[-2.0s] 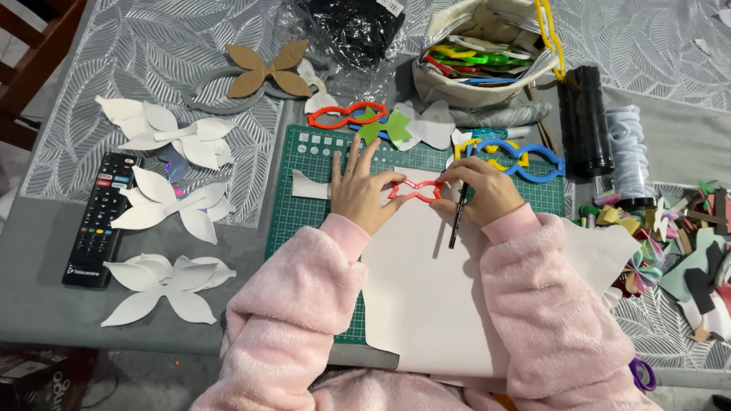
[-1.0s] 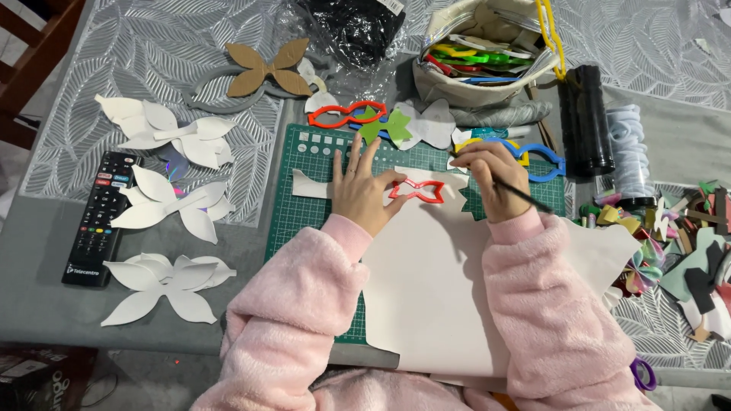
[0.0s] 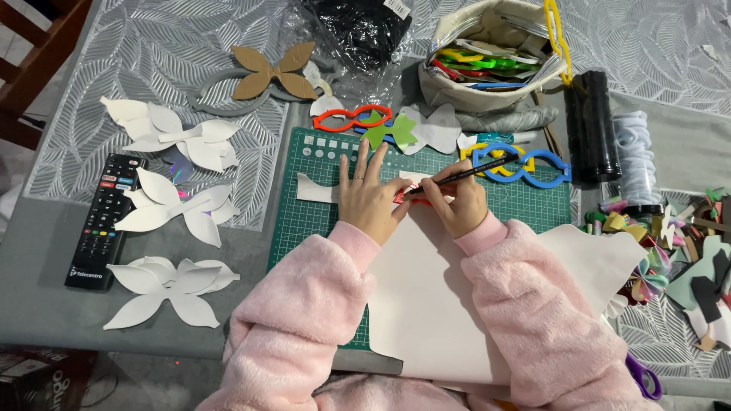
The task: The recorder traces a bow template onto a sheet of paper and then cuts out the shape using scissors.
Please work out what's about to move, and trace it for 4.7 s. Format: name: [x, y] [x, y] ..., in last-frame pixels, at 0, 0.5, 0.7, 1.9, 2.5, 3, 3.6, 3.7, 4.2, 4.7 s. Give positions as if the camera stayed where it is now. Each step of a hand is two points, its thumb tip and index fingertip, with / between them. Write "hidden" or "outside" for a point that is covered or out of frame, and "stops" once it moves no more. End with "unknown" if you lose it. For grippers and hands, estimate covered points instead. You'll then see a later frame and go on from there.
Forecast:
small red bow template: [418, 196] [420, 196] [419, 196] [420, 195] [419, 195] [403, 143] [427, 379] [420, 383] [406, 395] [421, 379]
black pencil: [463, 175] [473, 167] [482, 166] [482, 164] [529, 170] [726, 237] outside outside outside outside
left hand: [407, 203]/[406, 186] [410, 205]/[407, 187] [411, 205]/[407, 188] [412, 206]/[406, 189] [411, 206]/[408, 190] [392, 181]/[372, 153] outside/[412, 381] outside/[402, 387] outside/[388, 396] outside/[378, 395]
right hand: [426, 183]/[444, 176] [436, 182]/[450, 176] [445, 179]/[460, 175] [451, 179]/[464, 173] [466, 171]/[483, 169] [657, 185]/[671, 181] outside/[452, 386] outside/[444, 396] outside/[420, 399] outside/[432, 387]

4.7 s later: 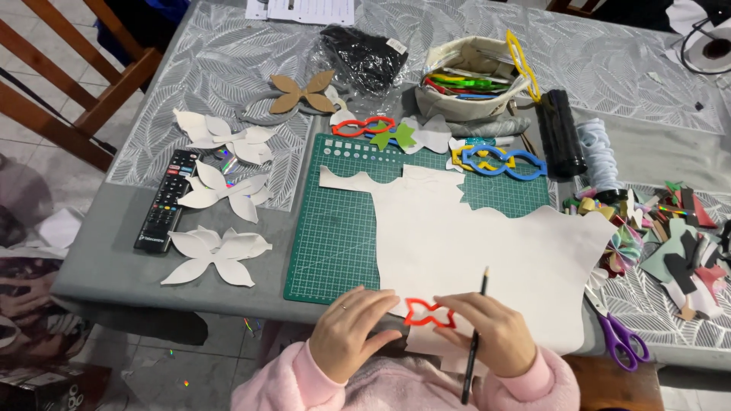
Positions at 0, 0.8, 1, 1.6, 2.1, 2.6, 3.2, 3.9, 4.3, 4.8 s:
small red bow template: [429, 314] [441, 263] [439, 265] [464, 239] [380, 120] stops
black pencil: [475, 336] [474, 293] [472, 290] [504, 263] [403, 137] hidden hidden hidden hidden hidden
purple-handled scissors: [609, 324] hidden hidden hidden hidden hidden hidden [608, 318] [665, 364] [618, 272]
left hand: [400, 335]/[395, 300] [356, 299]/[325, 311] [354, 302]/[331, 315] [345, 316]/[334, 329] [341, 326]/[334, 335] [336, 315]/[330, 325] [349, 311]/[339, 321] [390, 209]/[381, 208] [410, 190]/[402, 144] [418, 180]/[417, 169]
right hand: [437, 327]/[439, 299] [440, 282]/[451, 257] [436, 284]/[448, 255] [472, 260]/[471, 228] [391, 134]/[393, 119] [480, 91]/[480, 84] [576, 162]/[577, 150] [622, 346]/[628, 318] [657, 394]/[681, 366] [583, 272]/[597, 281]

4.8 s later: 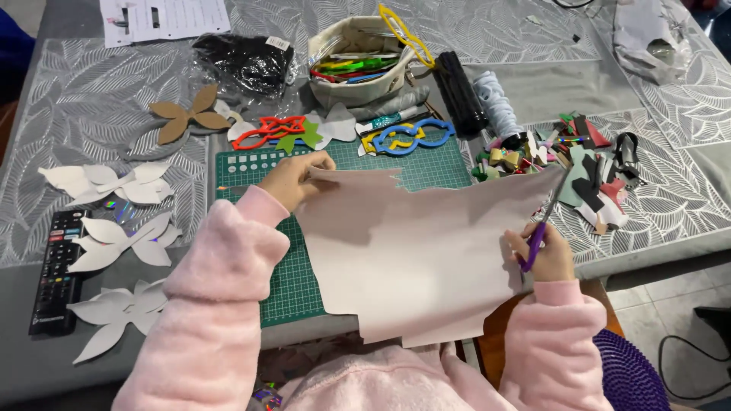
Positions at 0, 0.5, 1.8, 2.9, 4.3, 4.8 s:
large white paper sheet: [417, 249] [474, 228] [414, 255] [422, 261] stops
purple-handled scissors: [541, 225] [649, 112] outside outside outside outside
left hand: [332, 191]/[329, 180] [360, 259]/[355, 231] [355, 389]/[363, 384] [356, 393]/[352, 409] [362, 401]/outside [350, 389]/[349, 397]
right hand: [510, 235]/[525, 239] [595, 131]/[622, 132] outside outside outside outside

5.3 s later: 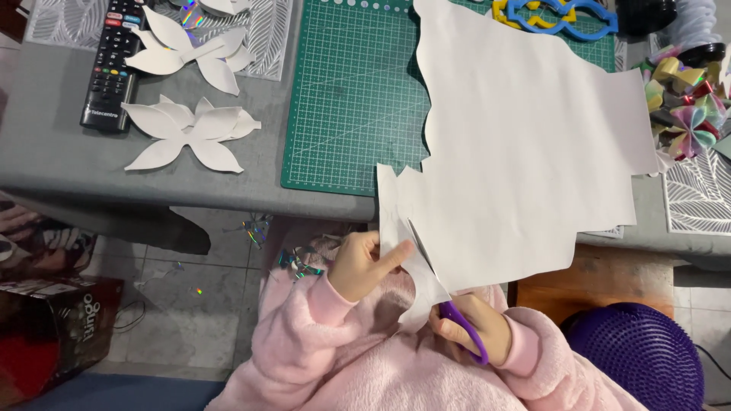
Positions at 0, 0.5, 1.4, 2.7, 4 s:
large white paper sheet: [517, 152] [518, 152] [520, 157] [515, 158] [488, 149]
purple-handled scissors: [445, 299] [456, 313] [455, 320] [441, 287] [491, 259]
left hand: [410, 248]/[410, 254] [416, 254]/[414, 266] [415, 242]/[405, 255] [418, 253]/[421, 261] [366, 219]/[367, 204]
right hand: [439, 323]/[447, 339] [446, 327]/[419, 310] [438, 331]/[425, 326] [440, 311]/[426, 325] [507, 296]/[523, 280]

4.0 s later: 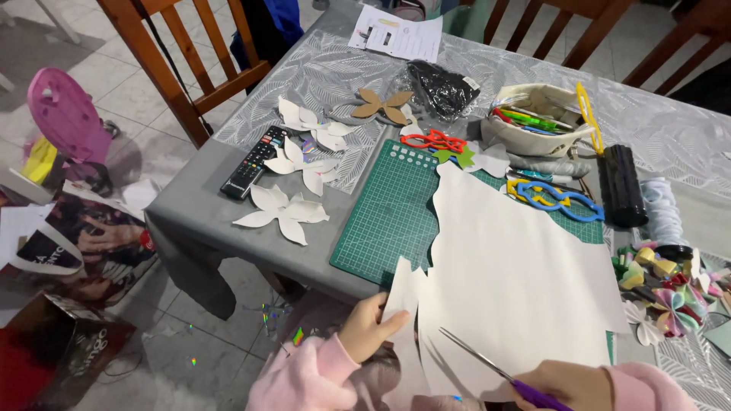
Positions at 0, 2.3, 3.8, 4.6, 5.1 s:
large white paper sheet: [514, 285] [514, 267] [516, 270] [511, 270] [507, 270]
purple-handled scissors: [511, 380] [456, 319] [460, 310] [465, 319] [460, 317]
left hand: [406, 316]/[408, 306] [418, 303]/[422, 311] [427, 301]/[428, 315] [428, 305]/[427, 318] [424, 299]/[424, 318]
right hand: outside [445, 383]/[459, 368] [489, 328]/[476, 350] [484, 348]/[485, 355] [477, 346]/[477, 352]

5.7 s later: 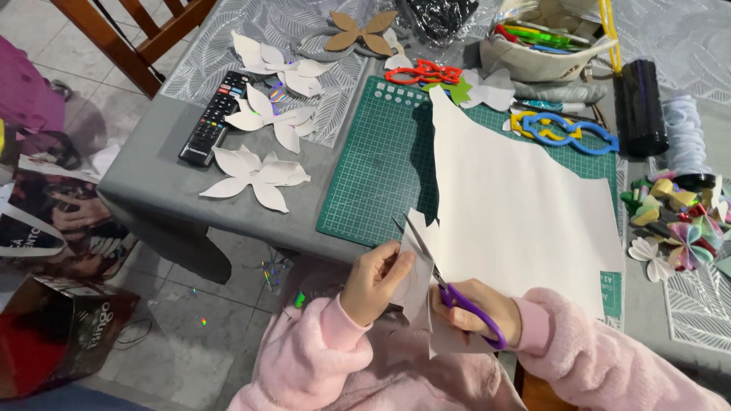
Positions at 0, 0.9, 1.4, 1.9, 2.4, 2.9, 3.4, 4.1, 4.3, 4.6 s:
large white paper sheet: [512, 226] [517, 236] [522, 239] [521, 244] [519, 248] [483, 251] [482, 259] [497, 228] stops
purple-handled scissors: [443, 285] [422, 294] [422, 290] [420, 289] [454, 296] [623, 237] [581, 194] [623, 224] [654, 228] [530, 236]
small white paper strip: hidden hidden hidden hidden [391, 283] [400, 251] [395, 248] [467, 100] [430, 124] [437, 170]
left hand: [411, 257]/[406, 271] [404, 262]/[399, 278] [405, 262]/[400, 277] [404, 263]/[400, 279] [392, 281]/[396, 280] [392, 255]/[380, 255] [385, 252]/[371, 250] [444, 119]/[430, 120] [431, 104]/[426, 102] [428, 134]/[440, 133]
right hand: [456, 318]/[456, 325] [414, 315]/[408, 328] [419, 310]/[407, 326] [419, 300]/[399, 316] [439, 322]/[451, 330] [579, 239]/[603, 219] [553, 210]/[578, 210] [590, 237]/[609, 235] [605, 244]/[624, 250] [489, 260]/[512, 258]

